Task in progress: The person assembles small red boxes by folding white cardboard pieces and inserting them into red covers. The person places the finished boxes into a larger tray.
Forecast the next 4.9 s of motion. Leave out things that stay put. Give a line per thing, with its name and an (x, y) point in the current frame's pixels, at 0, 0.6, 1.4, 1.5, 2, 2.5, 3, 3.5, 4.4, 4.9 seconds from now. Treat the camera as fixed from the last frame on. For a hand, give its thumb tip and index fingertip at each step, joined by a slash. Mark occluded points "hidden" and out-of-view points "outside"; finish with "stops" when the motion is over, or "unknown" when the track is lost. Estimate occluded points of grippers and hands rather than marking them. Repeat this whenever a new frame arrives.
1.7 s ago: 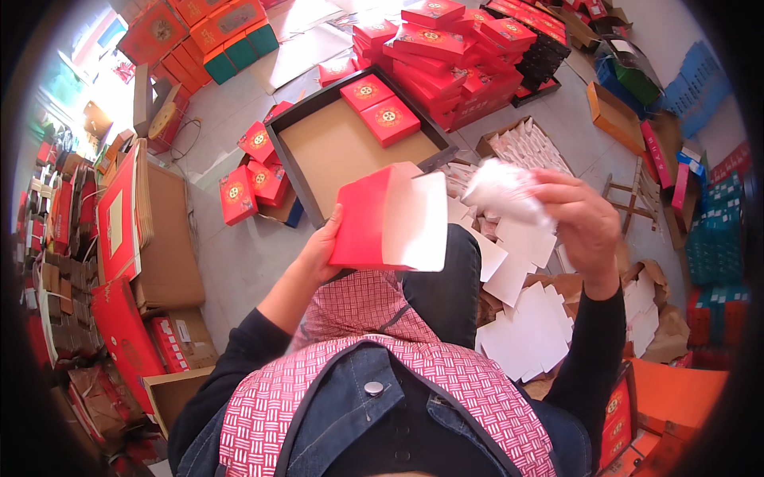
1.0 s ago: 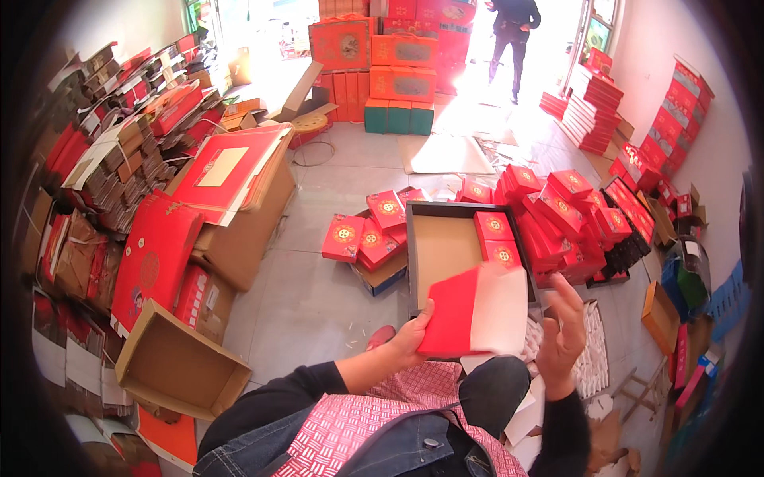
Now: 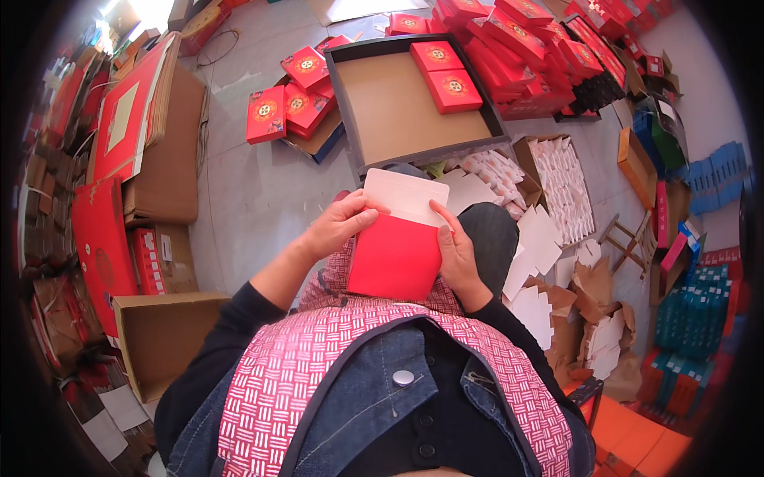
small square red box: (396, 250) (395, 254) (396, 253) (395, 254) (395, 254) (394, 255) (399, 255) (398, 258) (435, 152) (442, 150)
left hand: (372, 216)/(386, 206) (373, 218)/(386, 215) (389, 243)/(374, 198) (388, 244)/(374, 197) (390, 243)/(381, 229) (390, 241)/(383, 226) (386, 236)/(383, 222) (395, 247)/(387, 222) (385, 136)/(393, 145) (438, 135)/(433, 129)
right hand: (440, 229)/(432, 206) (459, 188)/(437, 186) (419, 225)/(396, 201) (416, 224)/(395, 202) (419, 223)/(399, 206) (413, 228)/(396, 216) (450, 218)/(444, 209) (447, 236)/(445, 233) (451, 178)/(445, 163) (483, 144)/(493, 125)

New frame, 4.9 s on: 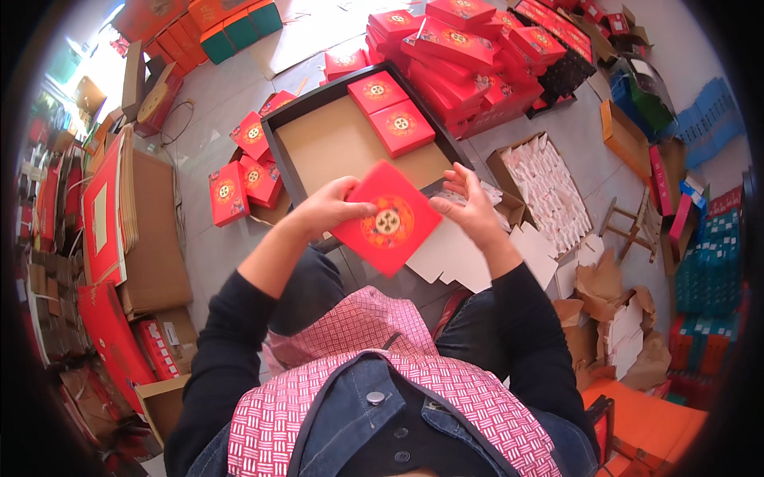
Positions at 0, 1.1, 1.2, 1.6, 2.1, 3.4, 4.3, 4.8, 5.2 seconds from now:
small square red box: (386, 219) (419, 167) (420, 165) (416, 163) (409, 161) (415, 154) stops
left hand: (375, 207)/(373, 195) (398, 147)/(396, 148) (395, 144)/(391, 147) (395, 153)/(393, 161) (390, 156)/(386, 156) (402, 188)/(397, 157) stops
right hand: (430, 202)/(442, 169) (459, 164)/(471, 165) (452, 169)/(458, 165) (444, 171)/(442, 172) (445, 173)/(442, 172) (438, 165)/(435, 167) (437, 160)/(436, 166) (442, 171)/(438, 176) (442, 168)/(437, 177)

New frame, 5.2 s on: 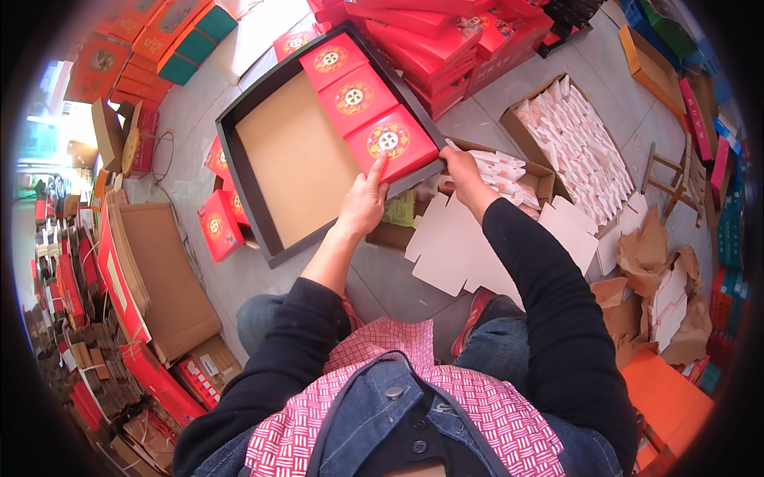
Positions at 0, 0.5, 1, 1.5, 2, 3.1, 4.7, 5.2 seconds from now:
long red box with gold emblem: (415, 5) (415, 5) (415, 5) outside (313, 106) (290, 102) stops
long red box with gold emblem: hidden (407, 15) (407, 15) (407, 15) (407, 15) (397, 30) (318, 169) (322, 171)
left hand: (389, 185)/(382, 154) (314, 124)/(318, 122) (313, 78)/(339, 73) (294, 131)/(294, 123) (303, 134)/(301, 124) (383, 65)/(364, 64) (269, 197)/(253, 181) (224, 237)/(223, 239)
right hand: (438, 151)/(435, 161) (434, 142)/(440, 134) (432, 157)/(435, 141) outside (341, 149)/(345, 134) (427, 51)/(449, 33) (366, 201)/(357, 178) (379, 222)/(366, 199)

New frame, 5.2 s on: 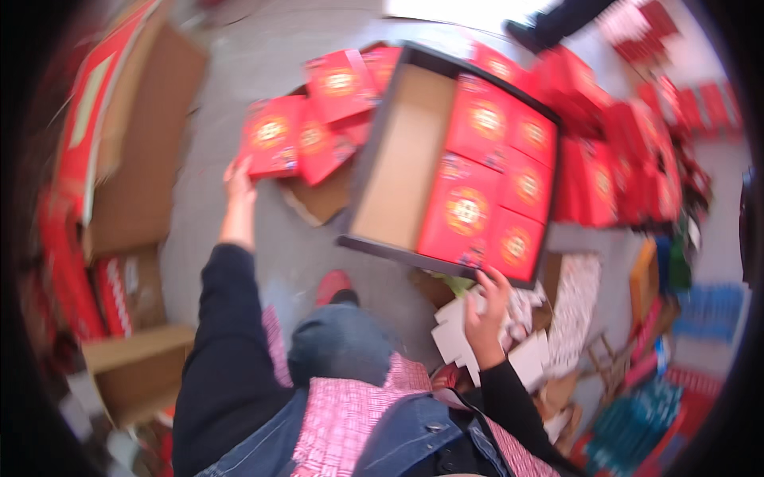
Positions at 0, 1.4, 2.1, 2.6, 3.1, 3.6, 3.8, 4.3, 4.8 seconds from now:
large black cardboard tray: (457, 165) (455, 182) (473, 199) stops
medium red box with gold emblem: (272, 137) (300, 132) stops
red and white folding box blank: (466, 336) (466, 336) (475, 326) (539, 397) (506, 439) (491, 402) (499, 394) (502, 401) (491, 402)
left hand: (255, 154)/(246, 153) (457, 167)/(457, 123) (375, 260)/(388, 231) (502, 451)/(532, 437) (473, 476)/outside (432, 446)/(438, 445) (439, 438)/(443, 431) (444, 457)/(466, 456) (518, 383)/(512, 347)
right hand: (474, 296)/(484, 274) (539, 268)/(525, 265) (453, 348)/(459, 340) (565, 451)/(569, 446) outside (456, 467)/(459, 464) (459, 455)/(464, 453) (461, 465)/(471, 463) (482, 472)/(482, 473)

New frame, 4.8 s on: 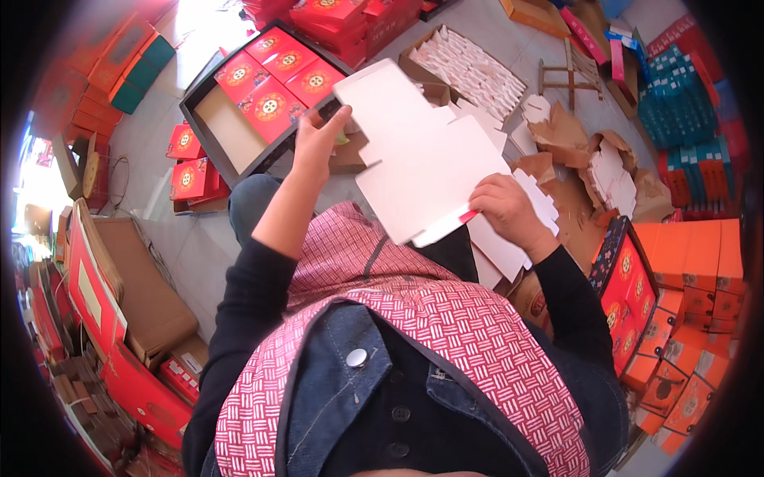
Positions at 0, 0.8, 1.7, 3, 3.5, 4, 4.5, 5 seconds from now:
red and white folding box blank: (420, 161) (412, 131) (423, 137) (451, 196) (437, 202) (428, 208) (421, 205) (411, 204)
left hand: (349, 112)/(331, 109) (378, 180)/(341, 113) (399, 170)/(406, 144) (418, 211)/(415, 193) (423, 215)/(417, 192) (417, 210)/(410, 190) (411, 206)/(412, 196) (405, 199)/(404, 190)
right hand: (481, 208)/(478, 208) (433, 179)/(423, 155) (453, 185)/(444, 149) (485, 137)/(466, 160) (463, 197)/(448, 165) (458, 204)/(430, 174) (450, 204)/(422, 179) (454, 210)/(425, 189)

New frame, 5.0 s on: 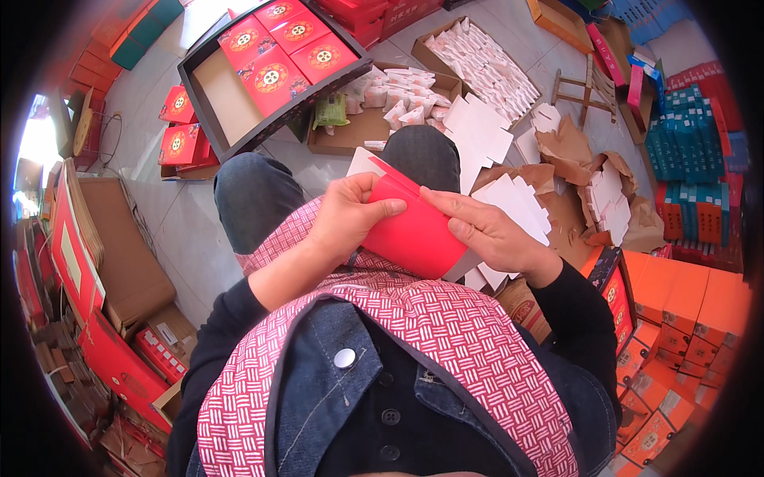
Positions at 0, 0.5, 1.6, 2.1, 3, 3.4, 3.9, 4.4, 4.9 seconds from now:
red and white folding box blank: (412, 221) (409, 221) (424, 198) (434, 209) (430, 208) (429, 210) (423, 212) (421, 213) (428, 213)
left hand: (403, 203)/(403, 193) (404, 202)/(403, 191) (396, 146)/(408, 144) (408, 162)/(417, 154) (402, 168)/(404, 155) (399, 166)/(401, 157) (404, 175)/(402, 160) (417, 183)/(412, 169) (428, 181)/(419, 173)
right hand: (454, 225)/(426, 196) (448, 232)/(423, 198) (471, 167)/(460, 156) (466, 141)/(466, 147) (457, 150)/(446, 141) (468, 167)/(460, 157) (479, 175)/(471, 164) (471, 177)/(468, 174) (470, 163)/(470, 167)

